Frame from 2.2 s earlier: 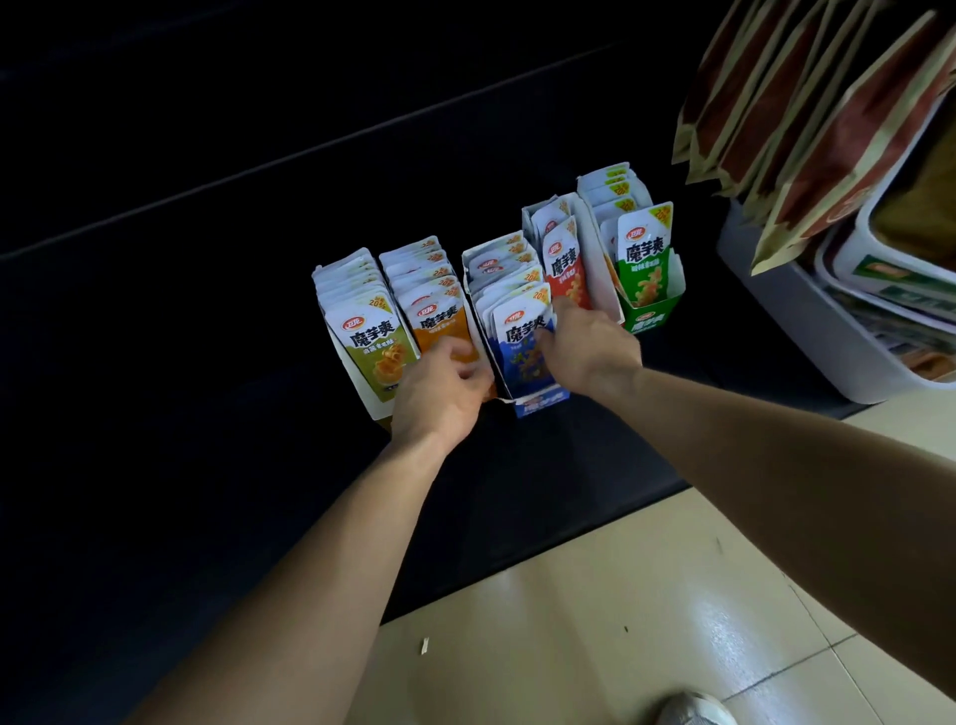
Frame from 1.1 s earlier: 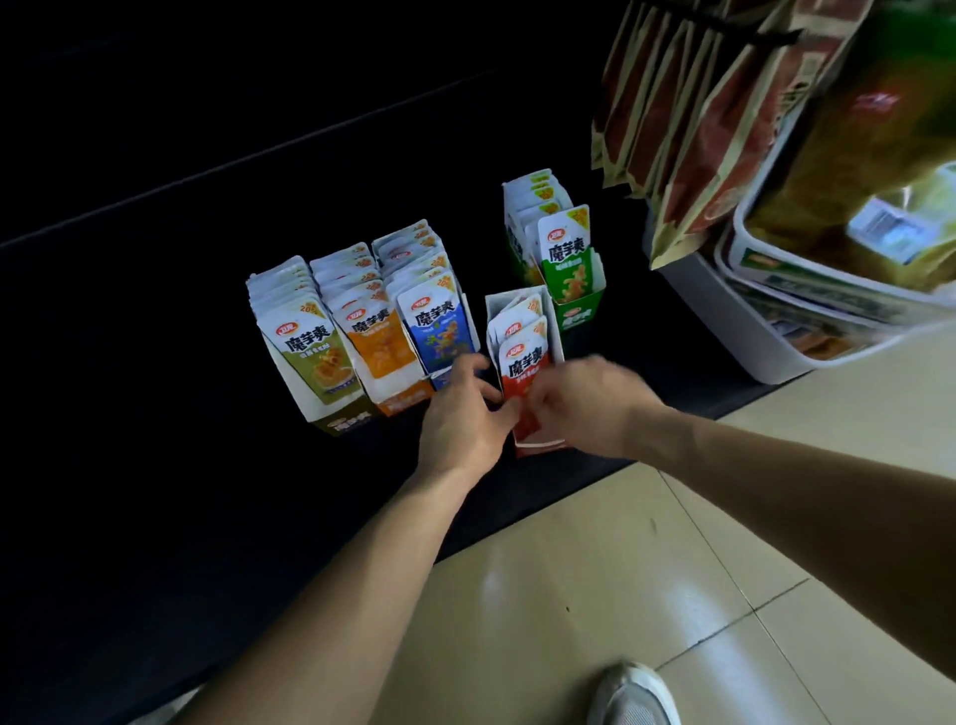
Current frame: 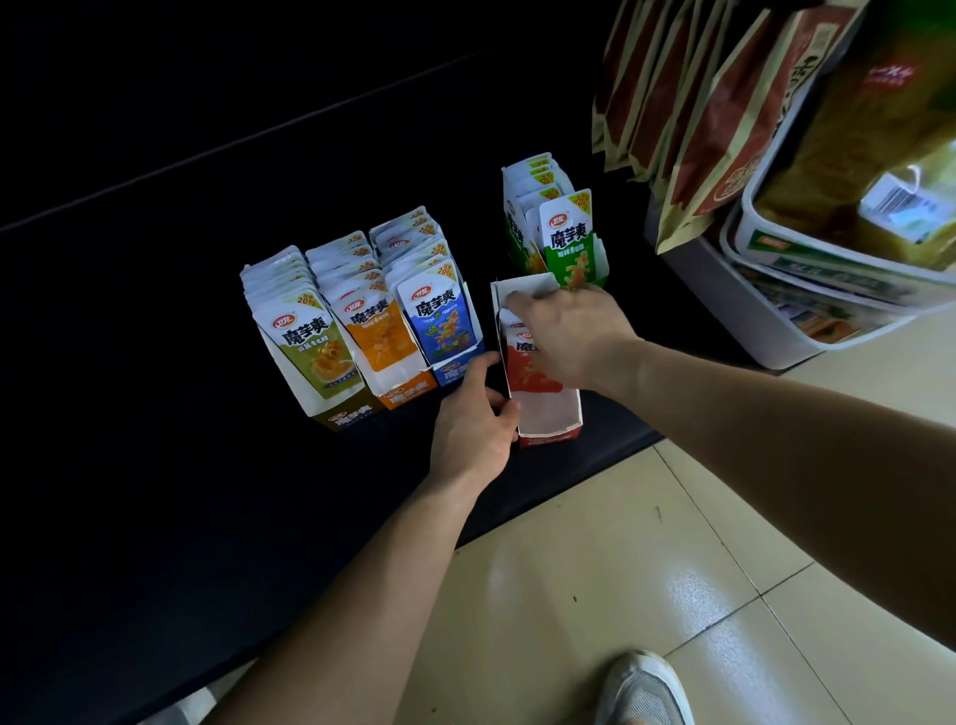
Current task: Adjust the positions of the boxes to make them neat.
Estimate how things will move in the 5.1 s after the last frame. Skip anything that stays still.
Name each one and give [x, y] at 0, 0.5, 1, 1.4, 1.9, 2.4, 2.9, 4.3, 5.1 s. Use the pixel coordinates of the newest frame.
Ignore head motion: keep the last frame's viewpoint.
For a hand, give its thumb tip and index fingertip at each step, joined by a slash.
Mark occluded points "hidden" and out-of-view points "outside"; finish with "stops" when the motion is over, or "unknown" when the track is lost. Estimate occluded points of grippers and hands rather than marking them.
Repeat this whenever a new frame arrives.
red snack box: [538, 363] [534, 357] [530, 363] [531, 368] [529, 369] [528, 370] [526, 367] [549, 366] [531, 340]
bunch of red snack packets: [529, 351] [521, 331] [521, 333] [525, 356] [527, 362] [525, 360] [518, 331] [534, 326] [510, 303]
single red snack packet: hidden hidden hidden hidden [502, 296] [518, 308] hidden hidden hidden
left hand: [513, 398]/[497, 351] [510, 395]/[497, 349] [503, 397]/[489, 354] [473, 319]/[482, 305] [489, 284]/[497, 284] [493, 281]/[510, 282] [499, 390]/[492, 370] [527, 398]/[512, 379] [526, 371]/[507, 361]
right hand: [538, 338]/[510, 297] [539, 305]/[506, 280] [539, 316]/[500, 282] [527, 342]/[504, 309] [530, 345]/[519, 309] [536, 339]/[529, 276] [529, 316]/[517, 293] [538, 319]/[538, 266] [561, 333]/[567, 320]

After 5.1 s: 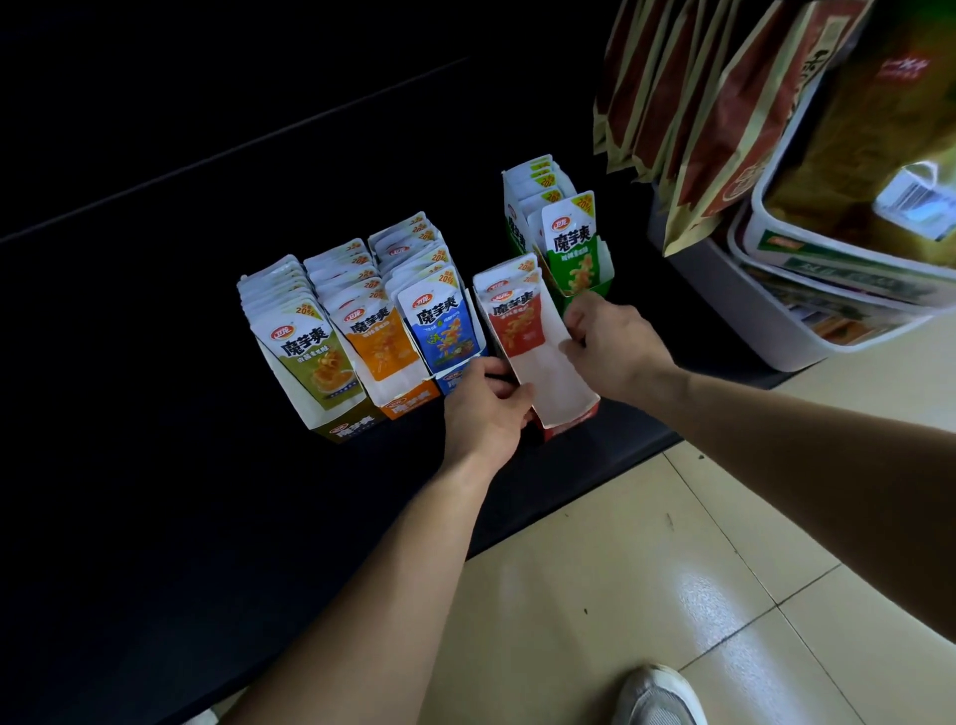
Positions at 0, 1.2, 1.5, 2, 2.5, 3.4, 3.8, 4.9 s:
red snack box: [536, 347] [492, 289] stops
green snack box: [560, 239] [579, 276] [603, 348] [603, 350] [608, 355] [593, 344] [601, 348] [595, 355]
bunch of red snack packets: [514, 309] [475, 259] stops
bunch of green snack packets: [560, 223] [579, 262] [597, 328] [594, 342] [601, 348] [588, 323] [593, 328] [585, 330]
left hand: [532, 378]/[512, 369] [509, 377]/[507, 364] [589, 399]/[572, 375] [581, 411]/[565, 378] [576, 412]/[565, 388] [568, 413]/[563, 377] stops
right hand: [566, 339]/[573, 326] [575, 359]/[571, 335] [614, 369]/[598, 353] [596, 384]/[575, 282] [596, 402]/[593, 313] [599, 348]/[579, 298] [600, 362]/[584, 275] [586, 356]/[577, 262]

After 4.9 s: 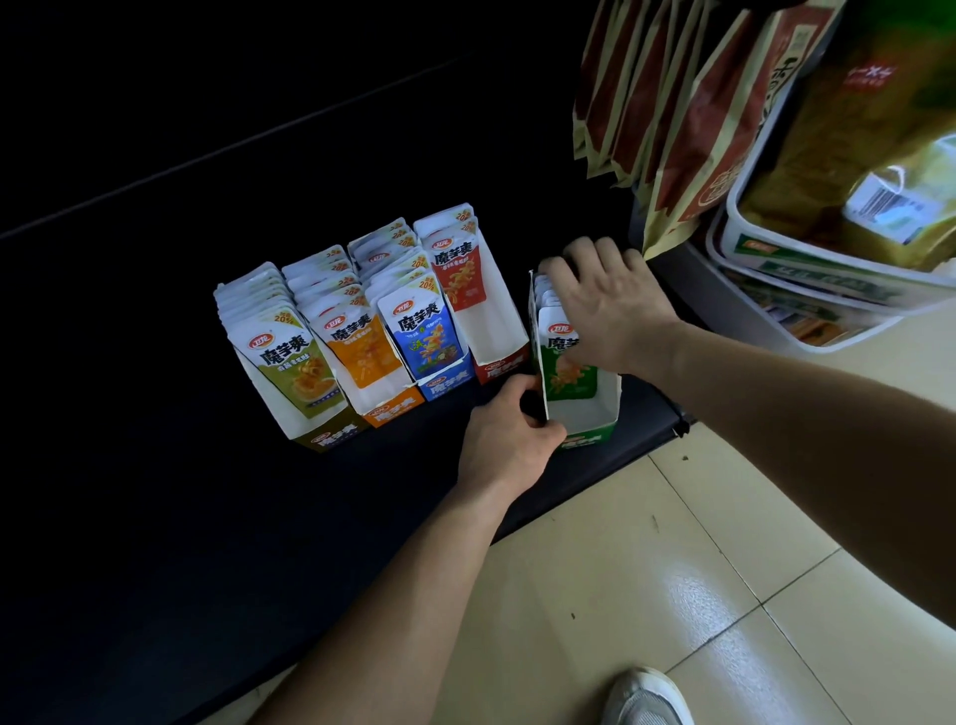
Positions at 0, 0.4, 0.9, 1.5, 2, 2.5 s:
green snack box: [575, 360] [576, 359] [577, 346] [519, 254] [517, 252] [522, 240]
bunch of green snack packets: [566, 335] [569, 334] [581, 325] [514, 231] [511, 233] [517, 226]
left hand: [557, 422]/[550, 385] [560, 421]/[548, 385] [579, 419]/[563, 383] [348, 397]/[326, 374] [337, 406]/[255, 370] [371, 404]/[281, 354]
right hand: [568, 361]/[557, 268] [581, 349]/[555, 257] [566, 405]/[572, 349] [517, 313]/[509, 252] [490, 365]/[512, 284] [503, 337]/[528, 272]

